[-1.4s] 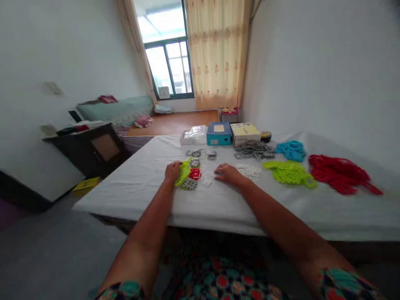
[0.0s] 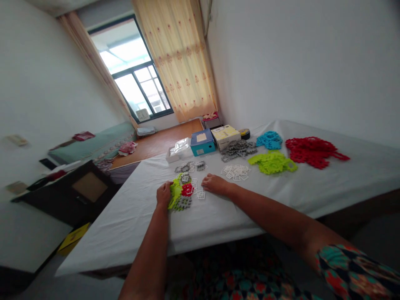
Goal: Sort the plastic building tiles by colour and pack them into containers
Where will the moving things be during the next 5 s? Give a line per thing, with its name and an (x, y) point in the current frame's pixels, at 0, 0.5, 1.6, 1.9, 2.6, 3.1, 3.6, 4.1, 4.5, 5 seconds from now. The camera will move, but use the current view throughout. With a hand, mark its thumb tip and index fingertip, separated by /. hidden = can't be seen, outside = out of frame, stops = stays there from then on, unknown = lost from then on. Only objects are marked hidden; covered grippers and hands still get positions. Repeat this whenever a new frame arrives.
white square tile: (202, 185) (225, 171) hidden hidden hidden hidden hidden hidden hidden hidden
white square tile: (201, 195) (201, 195) (201, 195) (201, 195) (221, 167) hidden hidden hidden hidden hidden
white square tile: hidden (194, 181) (194, 181) (194, 181) (194, 181) (195, 186) (203, 185) (221, 167) hidden hidden
right hand: (204, 190)/(204, 189) (227, 163)/(225, 163) (223, 165)/(224, 166) (205, 186)/(203, 183) (221, 166)/(218, 165) (198, 198)/(193, 191) (204, 192)/(203, 186) (221, 166)/(219, 166) (200, 188)/(200, 188) (199, 198)/(196, 192)

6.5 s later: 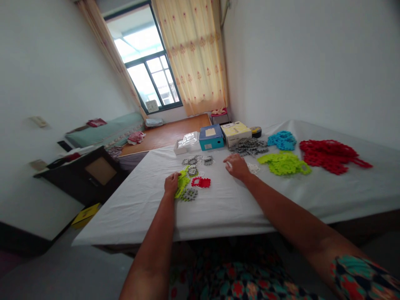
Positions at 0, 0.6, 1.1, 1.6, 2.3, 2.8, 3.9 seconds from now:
red square frame tile: (205, 183) (206, 180) (207, 178) (207, 178) (205, 180) (275, 147) hidden
right hand: (227, 165)/(224, 164) (206, 189)/(202, 184) (207, 185)/(206, 184) (219, 168)/(217, 163) (209, 184)/(210, 183) (277, 143)/(277, 142) (200, 186)/(201, 186)

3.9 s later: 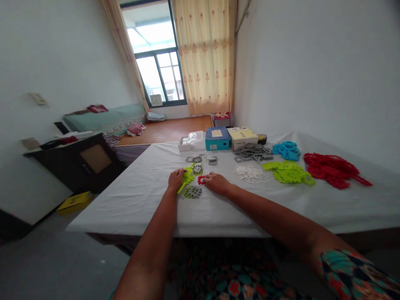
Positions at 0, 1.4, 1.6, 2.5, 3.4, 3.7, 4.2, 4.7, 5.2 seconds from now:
white square tile: hidden (207, 172) (204, 174) (232, 167) hidden hidden hidden hidden hidden
white square tile: hidden (199, 179) (199, 179) (199, 179) (207, 181) (215, 176) hidden hidden hidden
grey toothed tile: (193, 192) (193, 192) (193, 192) (193, 192) (193, 192) (193, 192) (194, 190) (206, 181) (207, 183)
right hand: (204, 184)/(204, 184) (224, 176)/(219, 173) (207, 181)/(203, 176) (233, 166)/(231, 165) (210, 186)/(209, 184) (218, 176)/(214, 176) (202, 198)/(194, 191) (208, 187)/(204, 179) (209, 184)/(207, 183)

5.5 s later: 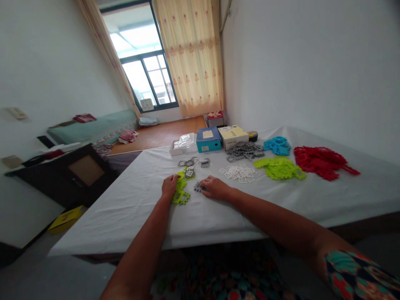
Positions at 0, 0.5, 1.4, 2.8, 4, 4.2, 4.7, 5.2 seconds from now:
grey toothed tile: (199, 187) (228, 157) hidden hidden hidden hidden hidden hidden
grey toothed tile: (189, 172) (189, 172) (189, 172) (189, 172) (197, 173) (197, 173) (197, 169) (204, 162)
lime green toothed tile: (181, 185) (185, 180) (174, 174) stops
lime green square frame tile: (183, 198) (189, 195) (190, 186) (182, 173) stops
left hand: (177, 175)/(180, 177) (189, 182)/(192, 183) (176, 166)/(181, 167) (180, 168)/(183, 170) stops
right hand: (203, 192)/(201, 188) (228, 153)/(230, 155) (197, 188)/(193, 181) (219, 165)/(219, 166) (199, 170)/(198, 168) (199, 177)/(197, 171) (200, 174)/(198, 170) (212, 164)/(210, 160)

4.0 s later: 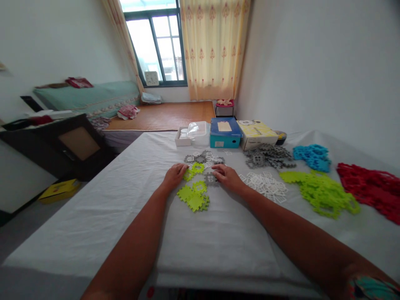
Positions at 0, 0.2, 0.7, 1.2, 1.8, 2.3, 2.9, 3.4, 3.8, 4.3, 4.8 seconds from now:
grey toothed tile: (211, 179) (212, 178) (212, 174) (221, 165) hidden hidden hidden hidden hidden hidden hidden
grey square frame tile: (219, 161) (219, 161) (219, 161) (218, 162) (218, 164) (218, 167) (247, 158) hidden hidden hidden hidden
grey toothed tile: hidden hidden hidden hidden hidden hidden (214, 165) (213, 165) (210, 173) (221, 165) (239, 154)
right hand: (214, 173)/(211, 169) (212, 183)/(209, 173) (214, 180)/(211, 173) (229, 167)/(227, 161) (219, 171)/(216, 164) (218, 169)/(215, 167) (245, 152)/(245, 150) (215, 175)/(213, 167) (215, 180)/(212, 175) (223, 171)/(214, 165) (235, 157)/(234, 151)

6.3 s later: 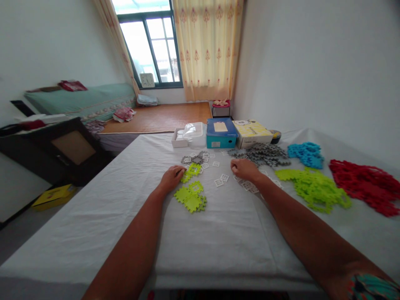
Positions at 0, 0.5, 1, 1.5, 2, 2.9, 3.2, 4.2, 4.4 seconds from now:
white square tile: (219, 182) (219, 182) (216, 182) (214, 182) (214, 179) (220, 179) (220, 179) (218, 173) (218, 170)
white square tile: (224, 178) (224, 178) (222, 178) (220, 179) (222, 176) (225, 173) (239, 177) hidden hidden
right hand: (235, 168)/(233, 170) (241, 176)/(240, 177) (210, 188)/(207, 180) (217, 185)/(214, 182) (212, 183)/(212, 181) (227, 171)/(223, 170) (242, 177)/(239, 179) (218, 176)/(215, 176) (219, 174)/(215, 173)

